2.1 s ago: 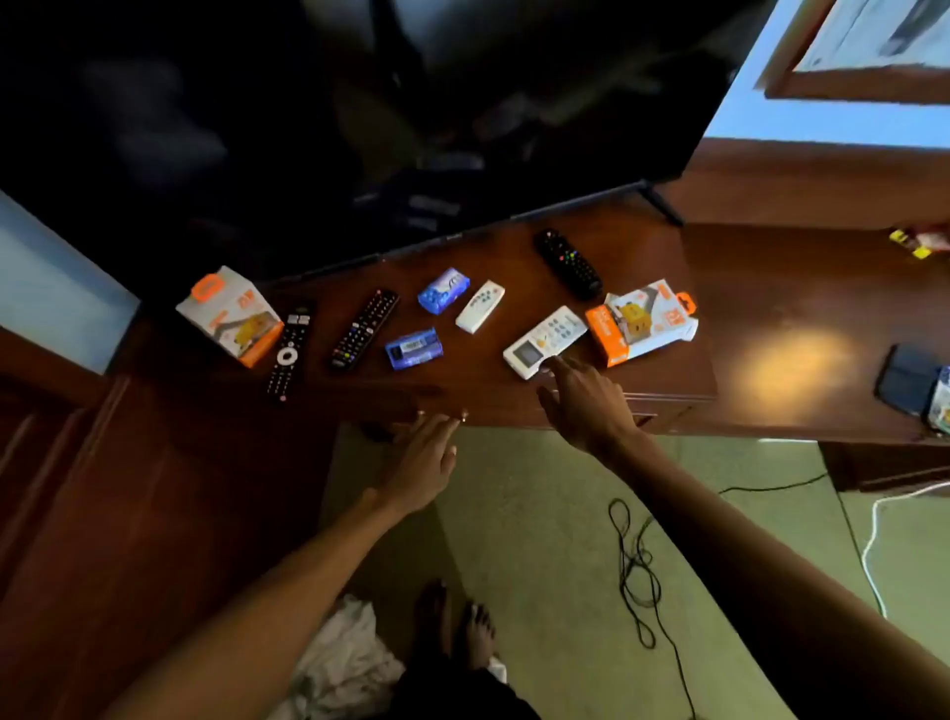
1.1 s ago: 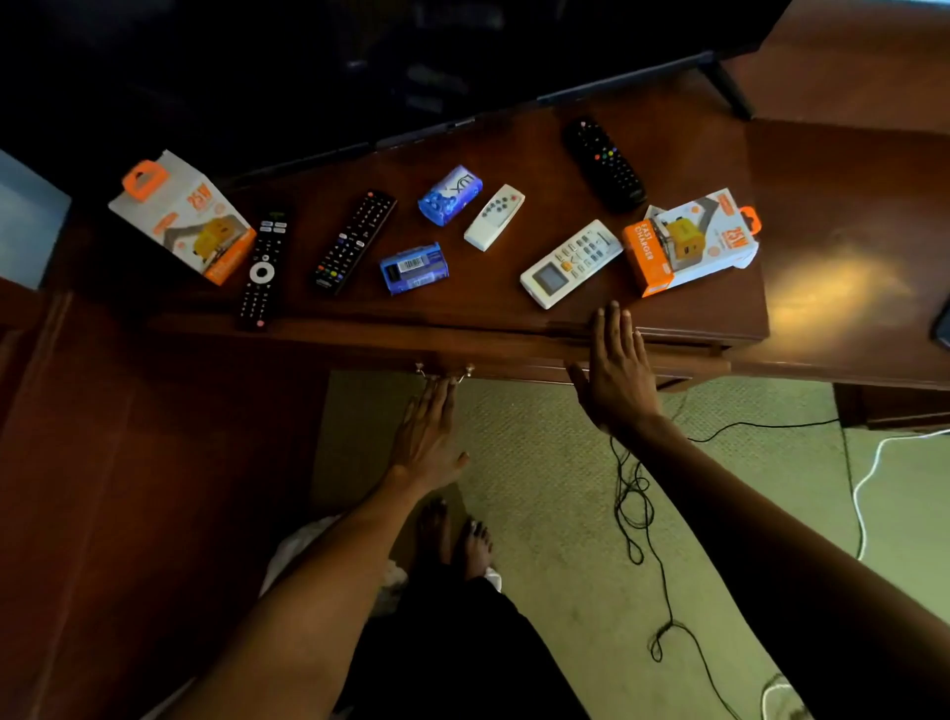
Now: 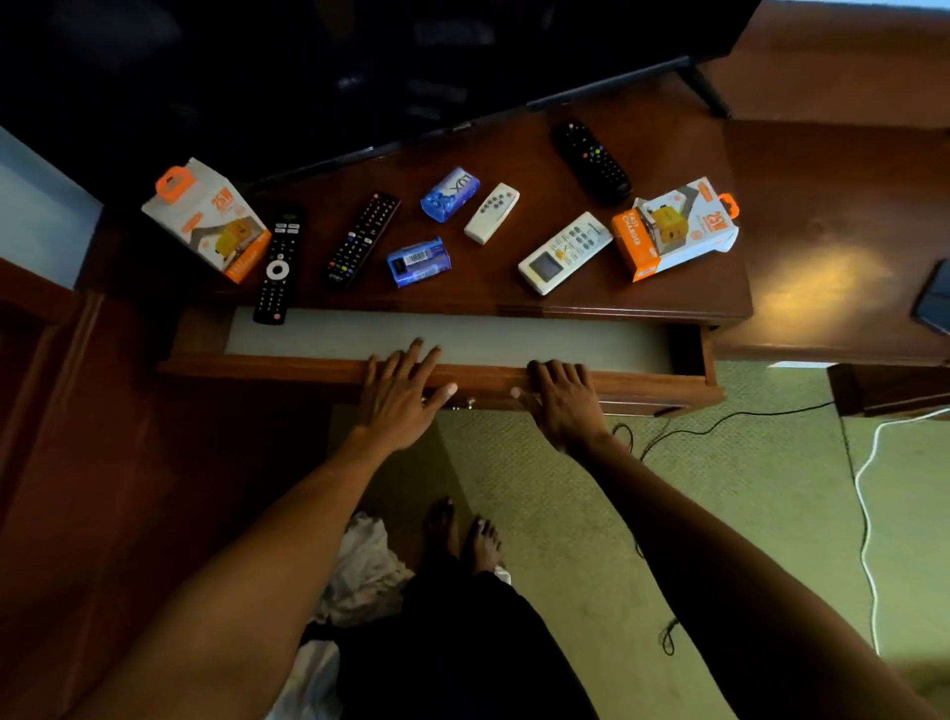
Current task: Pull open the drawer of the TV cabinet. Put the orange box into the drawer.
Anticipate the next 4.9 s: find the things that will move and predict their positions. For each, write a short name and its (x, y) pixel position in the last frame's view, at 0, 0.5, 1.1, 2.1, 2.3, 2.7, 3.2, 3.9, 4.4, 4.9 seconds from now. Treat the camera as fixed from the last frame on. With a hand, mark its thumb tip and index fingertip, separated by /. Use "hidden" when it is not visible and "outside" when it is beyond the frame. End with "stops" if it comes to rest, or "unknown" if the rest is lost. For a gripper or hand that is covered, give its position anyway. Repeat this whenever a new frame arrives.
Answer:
wooden drawer: (442, 358) (444, 395) (443, 405) stops
orange and white charger box: (209, 221) (209, 221) (209, 221) (216, 208) (245, 155) (502, 115) (599, 153) (615, 313) (566, 409) (569, 431)
orange and white charger box: (672, 229) (672, 229) (672, 229) (672, 229) (672, 229) (672, 229) (677, 226) (721, 309) (635, 409) (634, 433)
left hand: (450, 382)/(437, 344) (448, 477)/(430, 427) (439, 508)/(423, 455) (230, 226)/(174, 172) (252, 177)/(218, 119) (508, 94)/(485, 44) (604, 121)/(583, 61) (617, 293)/(616, 240) (576, 390)/(572, 348) (578, 408)/(567, 385)
right hand: (517, 388)/(534, 372) (527, 482)/(540, 439) (521, 512)/(533, 469) (381, 235)/(394, 218) (408, 208)/(414, 199) (657, 151)/(686, 146) (690, 221)/(742, 211) (746, 292)/(784, 243) (642, 399)/(646, 352) (646, 430)/(631, 389)

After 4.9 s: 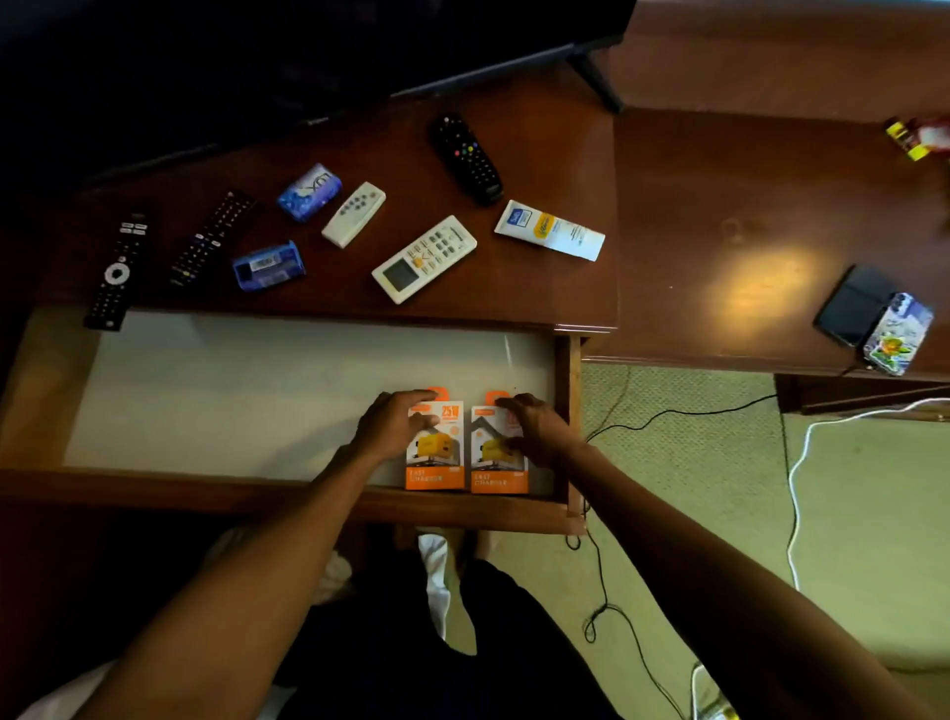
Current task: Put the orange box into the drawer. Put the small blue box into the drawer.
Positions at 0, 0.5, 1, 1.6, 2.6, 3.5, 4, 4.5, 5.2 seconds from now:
orange and white charger box: (435, 442) (468, 447) stops
orange and white charger box: (499, 445) (519, 450) (526, 450) stops
small blue soap box with barcode: (269, 266) (269, 266) (269, 266) (266, 264) (241, 256) (353, 424) (363, 446) (394, 459) (395, 461)
small blue Lux soap box: (309, 192) (309, 192) (309, 192) (309, 192) (261, 167) (392, 440) (396, 450) (421, 460) (428, 465)
left hand: (438, 421)/(435, 395) (470, 439)/(462, 399) (474, 451)/(463, 381) (255, 286)/(241, 261) (225, 265)/(212, 210) (354, 435)/(345, 397) (345, 458)/(355, 414) (372, 463)/(394, 429) (356, 383)/(360, 369)
right hand: (505, 445)/(499, 401) (517, 444)/(526, 408) (523, 445)/(531, 411) (328, 271)/(351, 263) (251, 183)/(253, 147) (395, 434)/(397, 416) (398, 468)/(402, 424) (419, 467)/(434, 432) (431, 420)/(437, 402)

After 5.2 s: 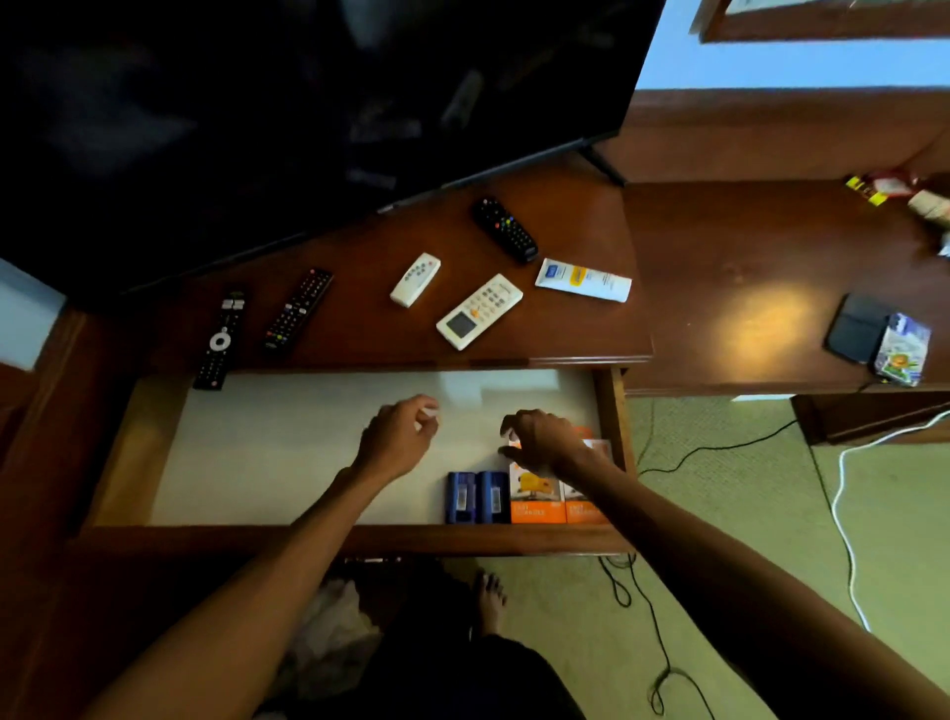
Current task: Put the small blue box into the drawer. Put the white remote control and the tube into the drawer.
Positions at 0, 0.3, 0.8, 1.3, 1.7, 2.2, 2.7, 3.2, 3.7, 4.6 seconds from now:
white remote with display: (479, 310) (480, 311) (467, 308) (466, 307) (422, 360) (346, 468) (361, 479) (382, 470) (390, 469) (392, 479)
white tube with yellow and blue label: (583, 281) (583, 281) (578, 280) (583, 297) (533, 307) (400, 456) (402, 479) (416, 472) (425, 479) (424, 485)
left hand: (435, 419)/(437, 407) (472, 339)/(447, 308) (451, 334)/(434, 298) (439, 300)/(430, 272) (385, 340)/(384, 329) (327, 436)/(332, 426) (351, 441)/(358, 434) (379, 430)/(387, 426) (377, 430)/(386, 426) (384, 335)/(392, 327)
right hand: (502, 449)/(503, 434) (524, 365)/(528, 361) (585, 305)/(613, 267) (595, 320)/(613, 310) (548, 296)/(568, 269) (400, 432)/(405, 417) (396, 468)/(414, 434) (431, 455)/(430, 427) (423, 477)/(427, 435) (434, 346)/(438, 340)

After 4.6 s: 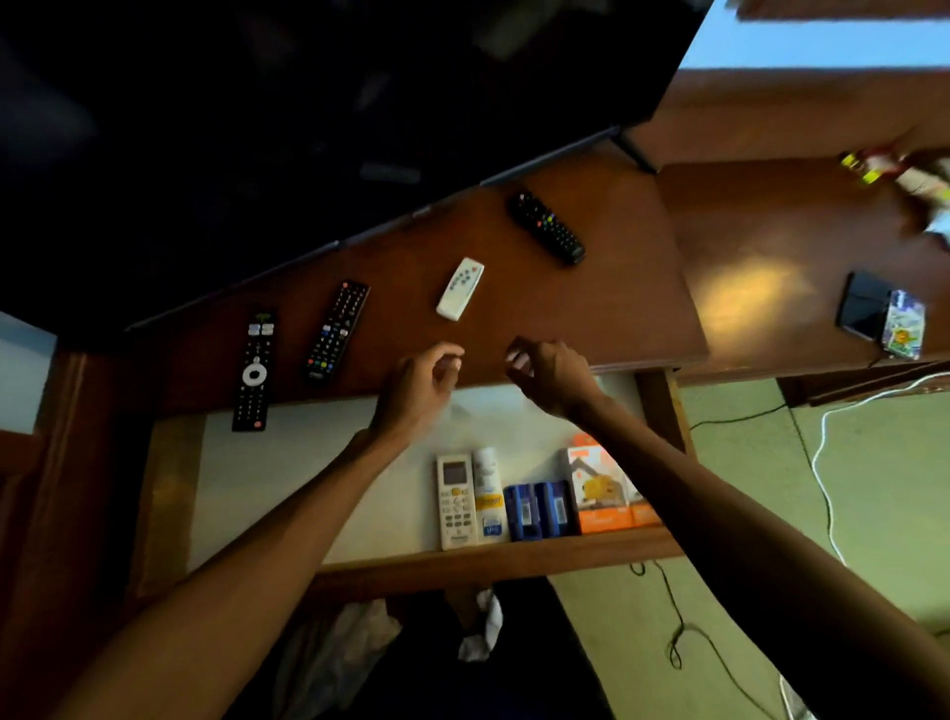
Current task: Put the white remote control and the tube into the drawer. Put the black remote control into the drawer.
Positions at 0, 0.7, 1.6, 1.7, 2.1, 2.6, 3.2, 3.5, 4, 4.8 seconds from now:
small white remote: (460, 288) (470, 280) (367, 426) (345, 455) (333, 498) (350, 494) (394, 513) (394, 520) (392, 529) (392, 529)
rounded black remote: (545, 227) (535, 220) (435, 412) (421, 441) (394, 498) (409, 498) (422, 498) stops
left hand: (456, 361)/(461, 352) (478, 285)/(472, 257) (382, 430)/(374, 392) (360, 461)/(353, 424) (347, 500)/(340, 468) (366, 496)/(351, 472) (394, 512)/(389, 479) (396, 519)/(392, 485) (303, 431)/(305, 422) (277, 358)/(258, 308)
right hand: (508, 369)/(508, 360) (526, 231)/(535, 189) (419, 424)/(414, 366) (402, 456)/(400, 396) (370, 510)/(378, 446) (392, 507)/(401, 449) (426, 501)/(427, 443) (431, 505)/(428, 442) (354, 425)/(366, 411) (326, 326)/(348, 285)

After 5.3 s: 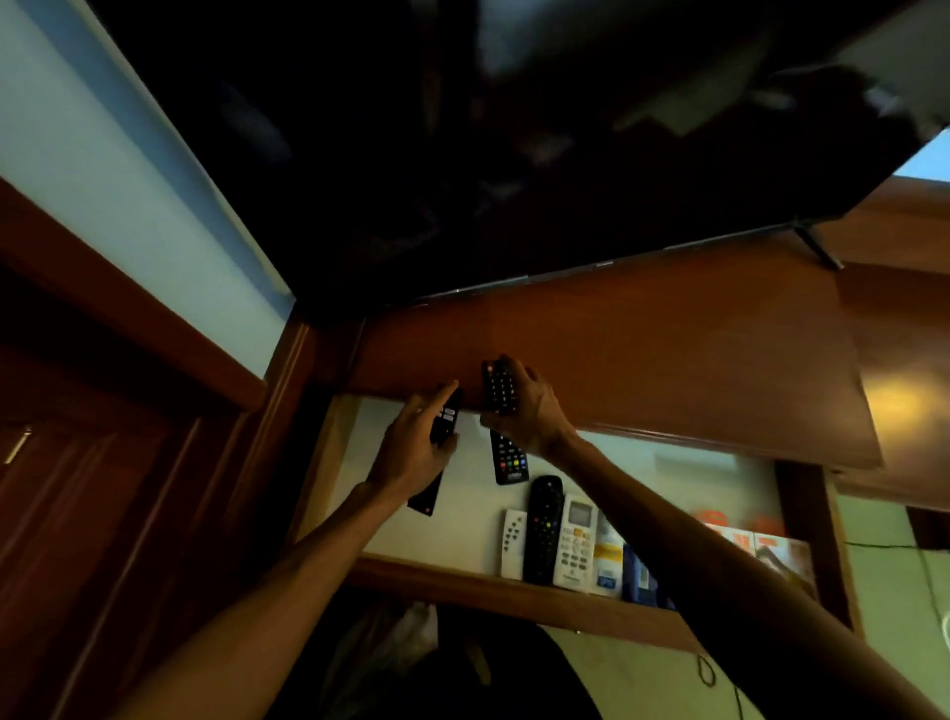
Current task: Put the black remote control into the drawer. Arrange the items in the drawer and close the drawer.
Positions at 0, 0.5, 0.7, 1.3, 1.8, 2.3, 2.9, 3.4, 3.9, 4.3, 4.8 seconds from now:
wooden drawer: (572, 520) (572, 520) (572, 520) (572, 520) (572, 520) (572, 520) (569, 520) (583, 518) (578, 479) (574, 464) (571, 442)
black remote with colored buttons: (505, 422) (481, 509) (472, 502) (475, 513) (477, 514) (513, 499) (513, 499) (513, 499) (513, 499) hidden hidden
black remote with silver ring: (435, 451) (420, 496) (418, 497) (431, 503) (453, 508) (455, 501) (455, 501) (455, 501) (455, 501) hidden hidden
left hand: (458, 435)/(450, 379) (440, 483)/(438, 435) (435, 482)/(428, 436) (428, 503)/(443, 443) (456, 507)/(460, 443) (530, 565)/(521, 520) (552, 631)/(555, 561) (571, 625)/(564, 546) (555, 541)/(559, 511) (556, 503)/(558, 411) (552, 446)/(552, 401)
right hand: (482, 419)/(496, 357) (464, 508)/(485, 444) (456, 501)/(477, 446) (480, 512)/(491, 462) (472, 512)/(492, 461) (599, 583)/(609, 561) (700, 668)/(683, 585) (713, 648)/(693, 563) (708, 557)/(703, 537) (704, 533)/(715, 439) (700, 469)/(704, 414)

